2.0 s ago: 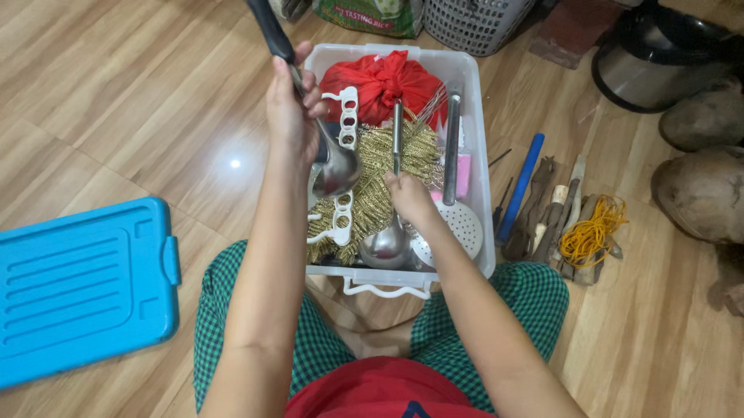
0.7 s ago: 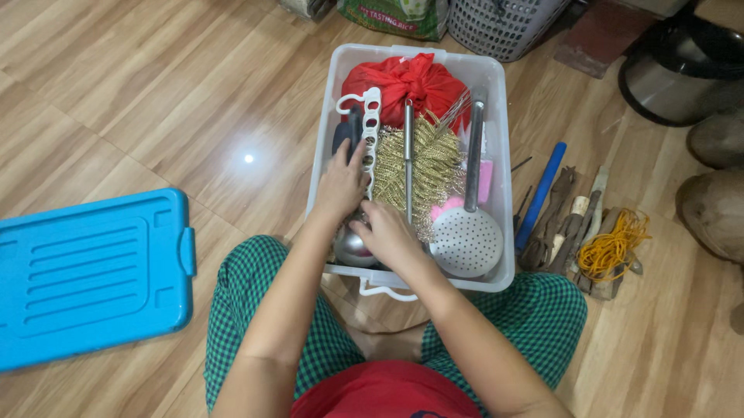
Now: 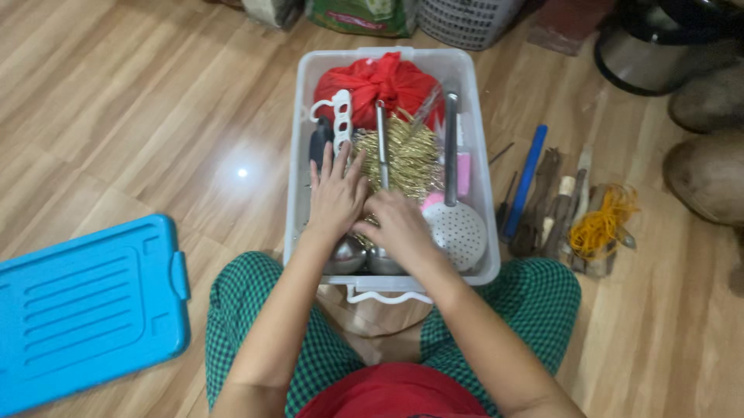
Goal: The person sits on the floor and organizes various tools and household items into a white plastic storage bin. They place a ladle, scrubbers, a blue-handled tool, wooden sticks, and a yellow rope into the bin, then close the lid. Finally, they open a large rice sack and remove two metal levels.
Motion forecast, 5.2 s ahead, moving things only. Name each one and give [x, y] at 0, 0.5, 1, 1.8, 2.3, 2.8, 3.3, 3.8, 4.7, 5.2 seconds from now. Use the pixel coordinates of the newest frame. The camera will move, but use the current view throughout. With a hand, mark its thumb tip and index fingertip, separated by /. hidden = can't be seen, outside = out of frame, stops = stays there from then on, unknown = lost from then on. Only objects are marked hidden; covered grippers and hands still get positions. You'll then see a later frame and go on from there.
blue pipe: [525, 182] [525, 182] [525, 182] [531, 183] [544, 176] [519, 179] [523, 181] [513, 185] [533, 176] [564, 183]
large rusty shears: [537, 202] [537, 202] [537, 202] [537, 202] [537, 202] [537, 202] [537, 202] [535, 204] [543, 219] [575, 197]
rusty metal tongs: hidden hidden hidden hidden hidden [518, 221] [522, 229] [530, 231] hidden hidden
small black screwdriver: [506, 203] [506, 203] [506, 203] [515, 204] hidden hidden hidden [505, 177] stops
left hand: [364, 182]/[360, 152] [413, 189]/[409, 154] [474, 171]/[471, 146] [507, 195]/[506, 187] [551, 203]/[542, 200] [528, 192]/[510, 181] [532, 188]/[517, 178] [514, 198]/[502, 186] [531, 194]/[523, 178] [568, 216]/[565, 203]
right hand: [359, 230]/[370, 215] [414, 196]/[438, 161] [553, 191]/[561, 182] [520, 196]/[530, 192] [542, 201]/[548, 186] [509, 220]/[520, 214] [491, 236]/[498, 227] [541, 214]/[558, 200] [541, 202]/[551, 204] [576, 187]/[578, 185]

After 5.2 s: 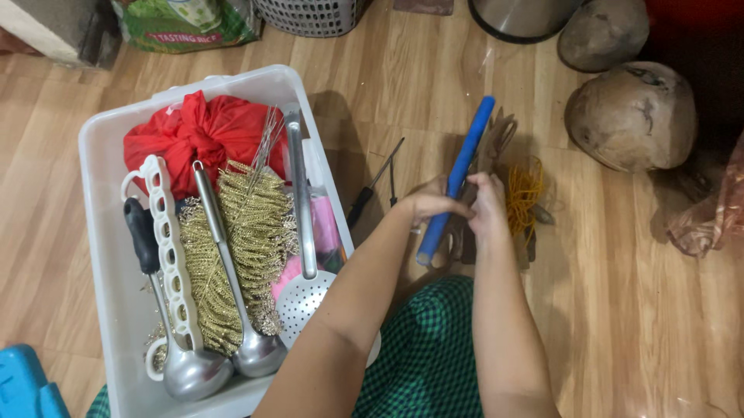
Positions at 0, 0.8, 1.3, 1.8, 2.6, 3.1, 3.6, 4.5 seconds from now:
blue pipe: [456, 180] [419, 164] [439, 160] [438, 170] [448, 170] [422, 163] [456, 170] [451, 189]
large rusty shears: [479, 180] [439, 172] [446, 177] [450, 181] [455, 182] [434, 177] [479, 195] [467, 238]
chisel with pale wooden handle: hidden hidden hidden [450, 231] [453, 198] [437, 184] [460, 210] [451, 232]
yellow rope bundle: [522, 197] [522, 197] [522, 197] [522, 197] [522, 197] [516, 197] [501, 196] [501, 196]
left hand: [468, 216]/[466, 196] [436, 187]/[426, 165] [449, 185]/[452, 162] [447, 193]/[448, 193] [456, 206]/[454, 174] [445, 190]/[432, 161] [464, 216]/[462, 183] [446, 240]/[459, 200]
right hand: [472, 177]/[474, 173] [442, 221]/[460, 181] [440, 205]/[448, 197] [465, 201]/[460, 192] [497, 150]/[504, 141] [475, 228]/[536, 209] [488, 194]/[466, 187] [458, 221]/[442, 216]

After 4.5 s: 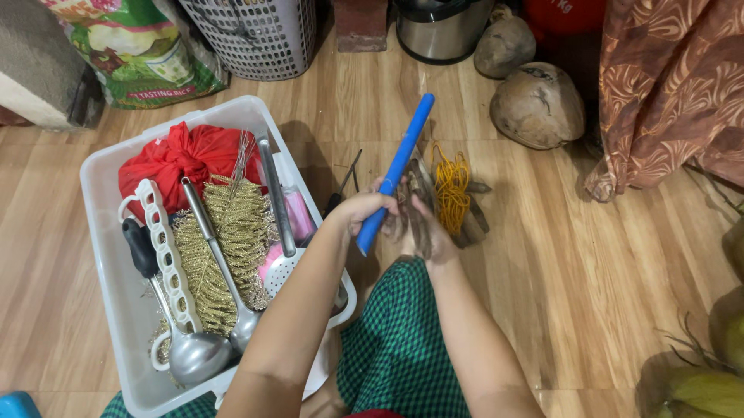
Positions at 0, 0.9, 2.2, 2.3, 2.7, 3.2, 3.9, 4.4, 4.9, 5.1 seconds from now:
blue pipe: [395, 174] [345, 146] [183, 246] [177, 253] stops
large rusty shears: [413, 209] [425, 202] [243, 226] [245, 225] [203, 239] [205, 238] [190, 243] [101, 279] [108, 289] [128, 285]
chisel with pale wooden handle: [405, 215] hidden [257, 253] [260, 253] [248, 239] [249, 239] [233, 229] [167, 290] [149, 307] [151, 306]
left hand: [396, 213]/[404, 183] [352, 178]/[341, 160] [200, 277]/[181, 249] [199, 276]/[193, 261] [225, 288]/[205, 271] [207, 280]/[197, 255] [185, 285]/[183, 258] [127, 334]/[109, 303] [131, 317]/[112, 291] [154, 274]/[143, 246]
right hand: [408, 203]/[396, 203] [422, 199]/[416, 200] [234, 237]/[236, 221] [239, 234]/[241, 215] [258, 231]/[261, 208] [245, 231]/[255, 200] [238, 208]/[233, 202] [163, 268]/[163, 259] [159, 288]/[156, 263] [167, 300]/[156, 285]

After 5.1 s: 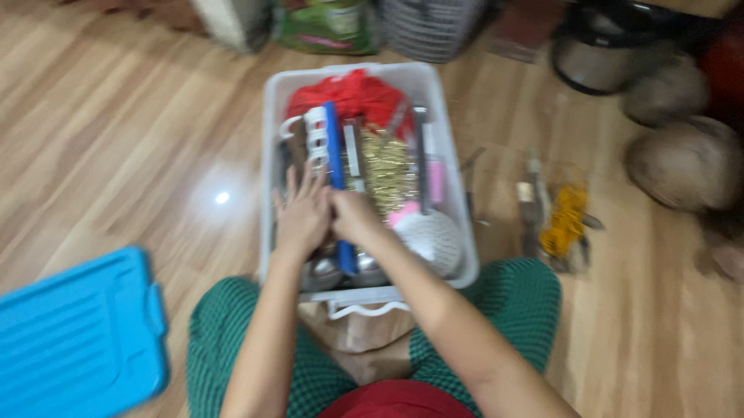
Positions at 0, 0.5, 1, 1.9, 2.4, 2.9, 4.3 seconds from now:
yellow rope bundle: [565, 218] [565, 218] [576, 211] [454, 103] [400, 176] [373, 193] [382, 122]
left hand: [326, 190]/[322, 165] [369, 198]/[362, 191] [483, 237]/[501, 205] [481, 142]/[462, 96] [400, 198]/[419, 170] [370, 179]/[373, 173] [425, 123]/[409, 93]
right hand: [324, 216]/[320, 200] [495, 187]/[499, 182] [544, 230]/[581, 219] [463, 146]/[483, 89] [445, 173]/[429, 113] [388, 203]/[382, 162] [417, 160]/[427, 136]

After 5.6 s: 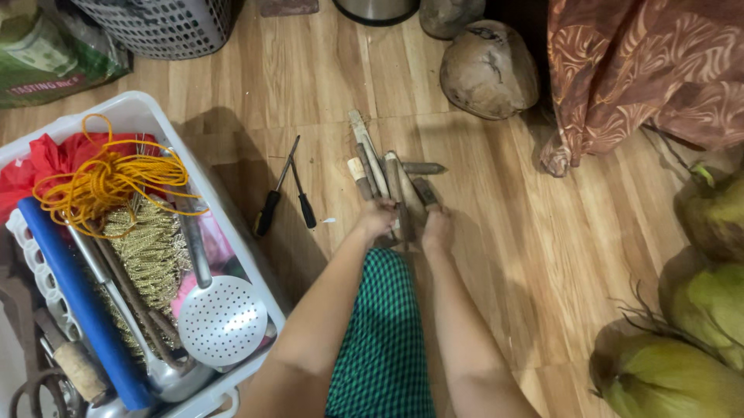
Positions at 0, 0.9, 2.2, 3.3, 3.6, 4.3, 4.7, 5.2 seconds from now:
thick wooden stick: [405, 192] [357, 203] [172, 242] [113, 274] [117, 261] stops
flat dark block: [427, 195] [427, 187] [397, 175] [291, 185] [155, 235] stops
long wooden float: [371, 165] [371, 165] [371, 165] [371, 165] [371, 165] [371, 165] [356, 170] [380, 158]
wood-handled screwdriver: hidden [401, 192] [387, 193] [469, 197] stops
left hand: [400, 210]/[399, 201] [366, 204]/[365, 203] [189, 254]/[190, 245] [127, 290]/[84, 273] [140, 273]/[87, 253] [157, 256]/[104, 239] [315, 220]/[305, 194] [317, 217]/[307, 198]
right hand: [426, 217]/[430, 202] [424, 190]/[436, 177] [385, 176]/[385, 168] [268, 186]/[274, 175] [136, 239]/[157, 221] [338, 177]/[340, 168] [367, 199]/[380, 189] [383, 171]/[395, 167]

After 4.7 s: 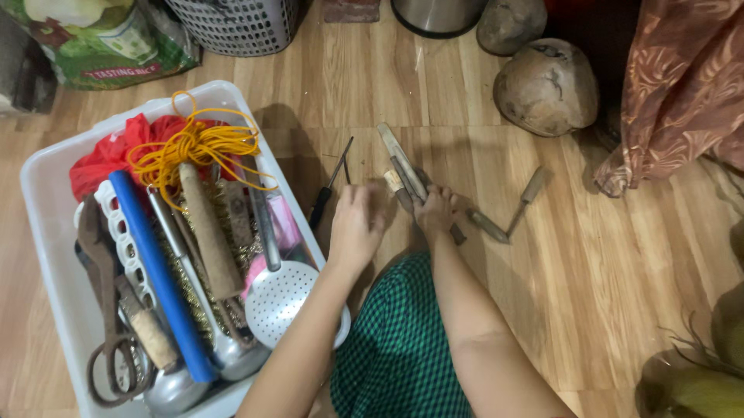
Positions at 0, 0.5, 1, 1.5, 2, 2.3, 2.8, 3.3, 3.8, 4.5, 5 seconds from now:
long wooden float: [406, 172] [434, 161] [220, 186] [168, 258] [165, 280] [175, 271] stops
wood-handled scraper: [407, 207] [407, 207] [407, 207] [407, 207] [407, 207] [407, 207] [407, 220] [395, 222] [421, 187] [164, 313] [146, 296]
pair of rusty metal files: [439, 209] [439, 209] [439, 209] [439, 209] [439, 209] [438, 199] [441, 201] [441, 196] [484, 179] [161, 276] [130, 275]
left hand: [383, 211]/[377, 186] [385, 210]/[377, 190] [217, 275]/[195, 249] [176, 315]/[136, 287] [199, 270]/[172, 245] [306, 232]/[304, 195] [405, 206]/[409, 193] [401, 215]/[406, 203] [406, 203]/[413, 188] [133, 307]/[112, 301] [125, 329]/[68, 309]
right hand: [415, 201]/[428, 192] [437, 174]/[448, 171] [234, 254]/[234, 240] [183, 290]/[193, 271] [410, 198]/[414, 192] [448, 207]/[454, 204] [458, 204]/[468, 198] [434, 214]/[446, 214] [487, 189]/[471, 185] [147, 308]/[157, 287] [139, 291]/[146, 257]

